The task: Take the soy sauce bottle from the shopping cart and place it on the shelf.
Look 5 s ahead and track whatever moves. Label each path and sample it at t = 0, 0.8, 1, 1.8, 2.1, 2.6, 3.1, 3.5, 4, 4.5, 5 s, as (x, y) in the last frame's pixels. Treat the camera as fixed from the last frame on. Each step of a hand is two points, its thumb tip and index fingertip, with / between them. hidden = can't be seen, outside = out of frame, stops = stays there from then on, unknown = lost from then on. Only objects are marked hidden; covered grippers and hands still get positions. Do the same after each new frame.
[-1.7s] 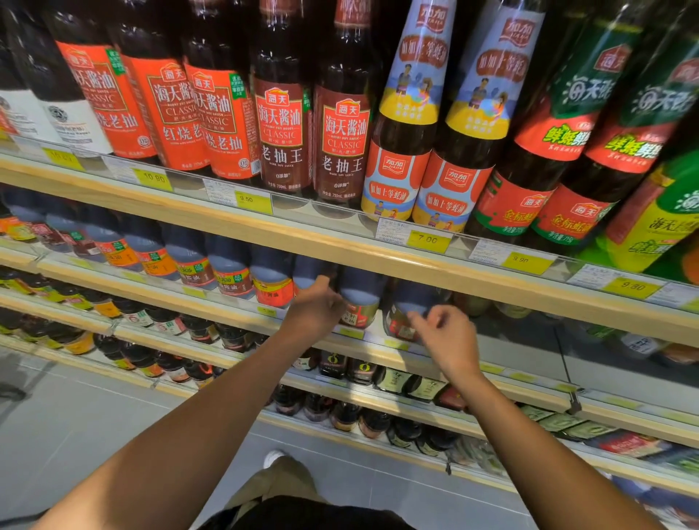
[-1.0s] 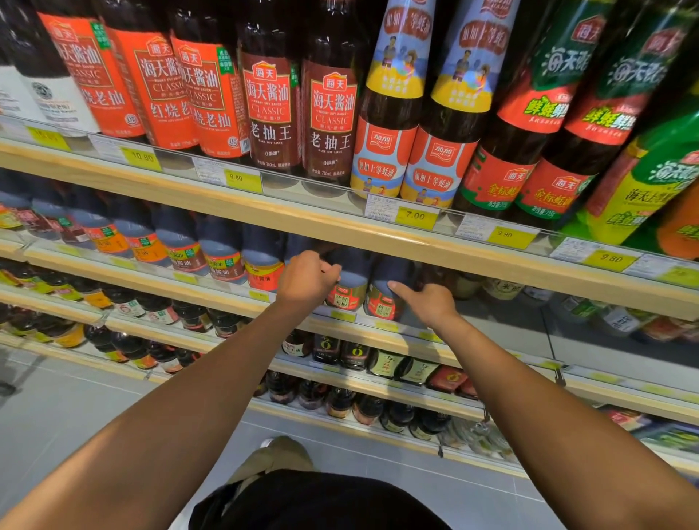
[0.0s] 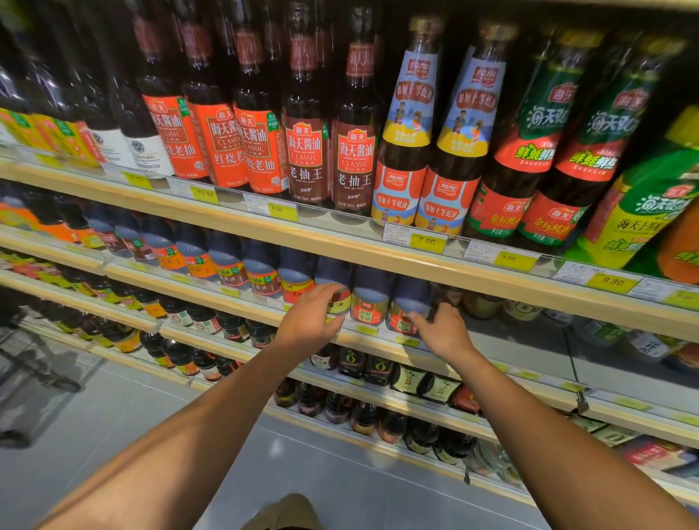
left hand: (343, 314)/(342, 285) (113, 371)/(93, 312) (5, 404)/outside outside outside outside outside outside outside outside outside
right hand: (410, 312)/(428, 320) (160, 359)/(204, 290) (56, 372)/(81, 297) outside outside outside outside outside outside outside outside

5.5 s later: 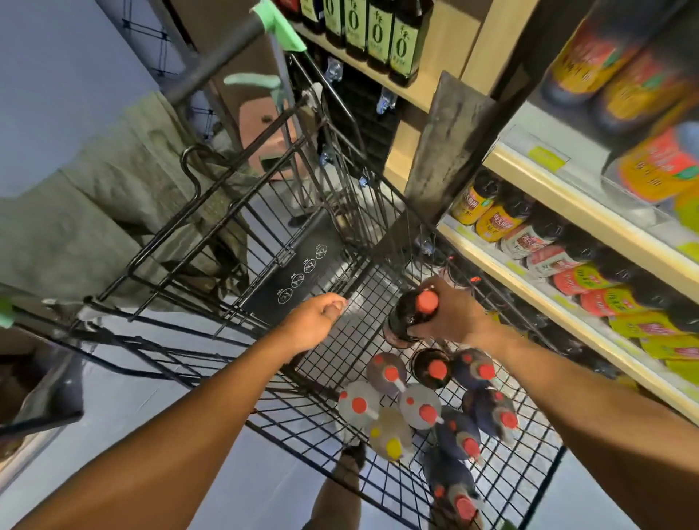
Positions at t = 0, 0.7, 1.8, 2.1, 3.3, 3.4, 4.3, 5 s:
dark soy sauce bottle with red cap: (410, 317) (424, 276) (347, 289) (341, 292) (485, 295) (516, 307) outside outside
dark soy sauce bottle with red cap: (431, 368) (431, 368) (431, 367) (424, 360) (629, 355) (664, 376) outside hidden
left hand: (339, 304)/(350, 304) (398, 227)/(431, 242) (344, 281)/(352, 281) (338, 286)/(340, 283) (575, 298)/(528, 275) (651, 330)/(562, 288) unknown
right hand: (409, 331)/(419, 289) (465, 242)/(437, 209) (429, 395)/(443, 341) (419, 378)/(433, 337) outside/(633, 273) outside/(672, 287) unknown

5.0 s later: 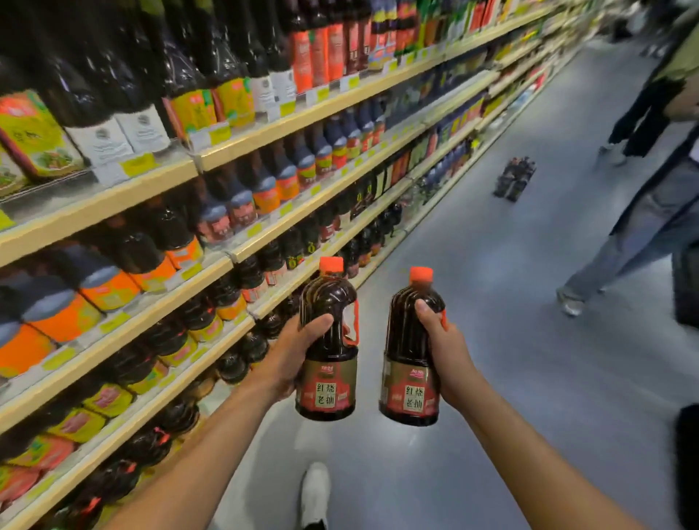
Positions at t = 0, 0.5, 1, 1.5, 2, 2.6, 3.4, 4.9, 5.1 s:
dark soy sauce bottle with red cap: (328, 342) (391, 256) (458, 195) (479, 147) (489, 115) (465, 97) (439, 102) (428, 116) (426, 118)
dark soy sauce bottle with red cap: (414, 350) (473, 273) (536, 210) (540, 154) (542, 120) (508, 89) (456, 86) (422, 90) (422, 90)
left hand: (338, 318)/(337, 318) (404, 238)/(401, 248) (471, 178)/(464, 193) (493, 131)/(483, 145) (502, 99)/(491, 117) (475, 83)/(463, 94) (442, 89)/(430, 97) (429, 102)/(415, 115) (427, 104)/(414, 117)
right hand: (412, 307)/(402, 315) (485, 246)/(475, 258) (544, 187)/(536, 203) (548, 135)/(539, 154) (547, 106)/(543, 120) (506, 83)/(500, 93) (444, 86)/(440, 91) (418, 100)/(417, 102) (417, 93)/(411, 95)

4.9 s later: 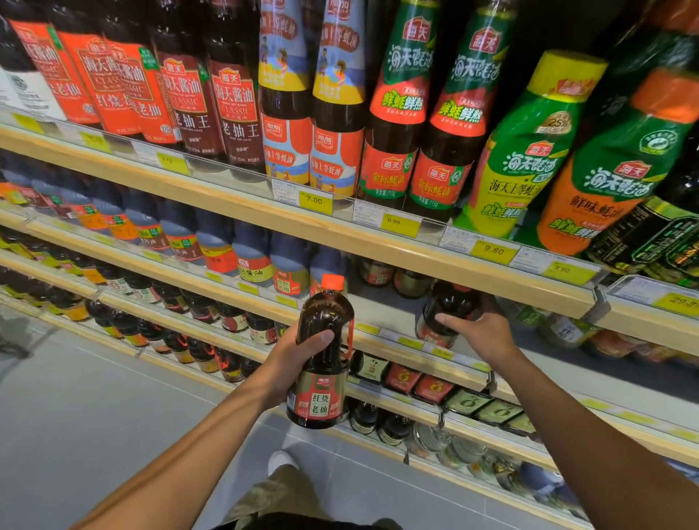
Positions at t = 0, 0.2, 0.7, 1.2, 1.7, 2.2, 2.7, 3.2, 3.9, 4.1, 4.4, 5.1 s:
dark soy sauce bottle with red cap: (322, 354) (322, 351) (309, 348) (282, 341) (302, 339) (335, 347) (389, 359) (396, 347) (436, 307) (438, 309) (441, 313) (413, 301)
dark soy sauce bottle with red cap: (446, 311) (446, 313) (416, 306) (374, 294) (368, 291) stops
left hand: (335, 333)/(335, 325) (334, 331)/(335, 326) (321, 332)/(323, 325) (300, 324)/(300, 318) (314, 324)/(317, 321) (347, 327)/(352, 330) (399, 332)/(406, 335) (380, 310)/(403, 322) (357, 332)/(361, 315) (357, 333)/(362, 314) (359, 336)/(363, 313) (352, 333)/(356, 302)
right hand: (435, 320)/(455, 325) (446, 309)/(464, 303) (414, 299)/(435, 308) (407, 301)/(369, 302) (363, 273)/(375, 287) (390, 314)/(412, 290) (387, 355)/(383, 343) (385, 338)/(389, 327) (430, 278)/(437, 283) (429, 293)/(445, 285) (434, 315)/(454, 333) (407, 309)/(416, 311)

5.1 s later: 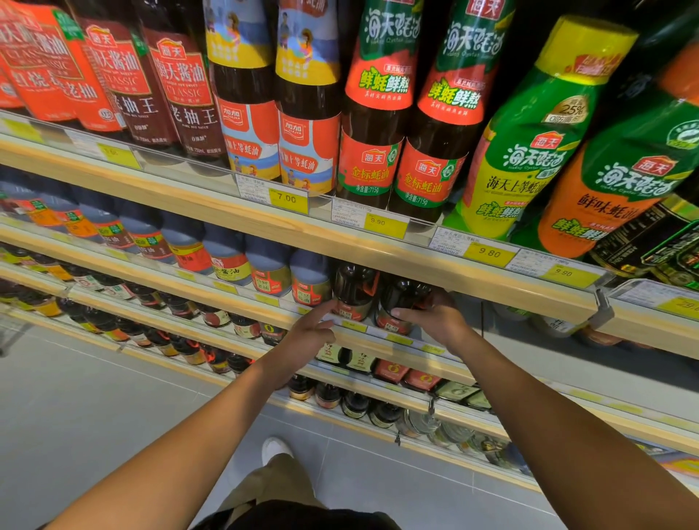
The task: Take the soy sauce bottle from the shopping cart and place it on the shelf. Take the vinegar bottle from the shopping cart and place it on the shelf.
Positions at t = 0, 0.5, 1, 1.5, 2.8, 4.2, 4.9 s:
dark soy sauce bottle with red cap: (401, 303) (395, 303) (397, 307) (362, 311) hidden hidden hidden
left hand: (336, 338)/(340, 302) (331, 338)/(340, 299) (322, 359)/(302, 304) (139, 406)/(116, 335) outside outside outside
right hand: (395, 308)/(404, 309) (389, 313)/(398, 310) (381, 333)/(406, 303) (240, 376)/(273, 308) outside outside outside

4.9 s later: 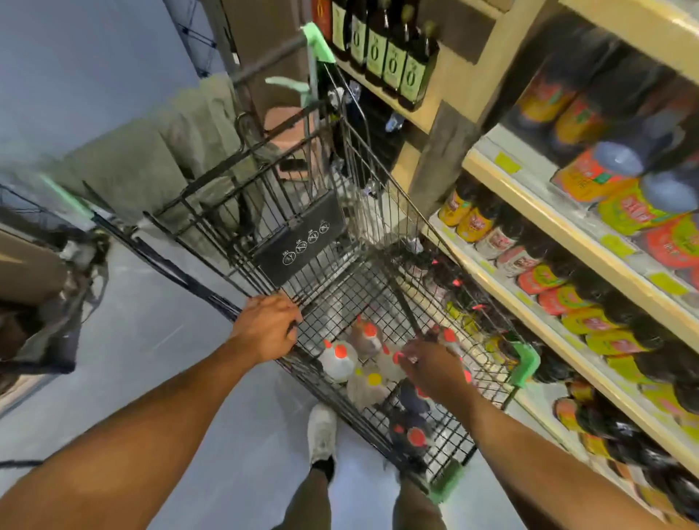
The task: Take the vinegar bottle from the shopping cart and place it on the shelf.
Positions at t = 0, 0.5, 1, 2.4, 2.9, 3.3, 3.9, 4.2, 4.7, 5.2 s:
amber rice vinegar jug with yellow label: (364, 337) (364, 335) (357, 301) (315, 295) (312, 297) (313, 298) (332, 282) (387, 287) (519, 337) outside
clear white vinegar jug with orange label: (393, 362) (393, 362) (393, 362) (393, 362) (390, 356) (393, 339) (415, 296) (480, 298) (665, 393) outside
left hand: (295, 330)/(299, 319) (295, 316)/(289, 295) (320, 323)/(291, 276) (321, 307)/(284, 289) (321, 308)/(284, 287) (322, 310)/(284, 290) (343, 282)/(341, 268) (382, 272)/(403, 301) (583, 331)/(578, 360) outside
right hand: (398, 354)/(400, 358) (358, 333)/(364, 331) (356, 285)/(360, 284) (405, 371)/(414, 363) (382, 365)/(391, 333) (383, 337)/(389, 322) (440, 282)/(444, 290) (499, 273)/(499, 275) outside outside

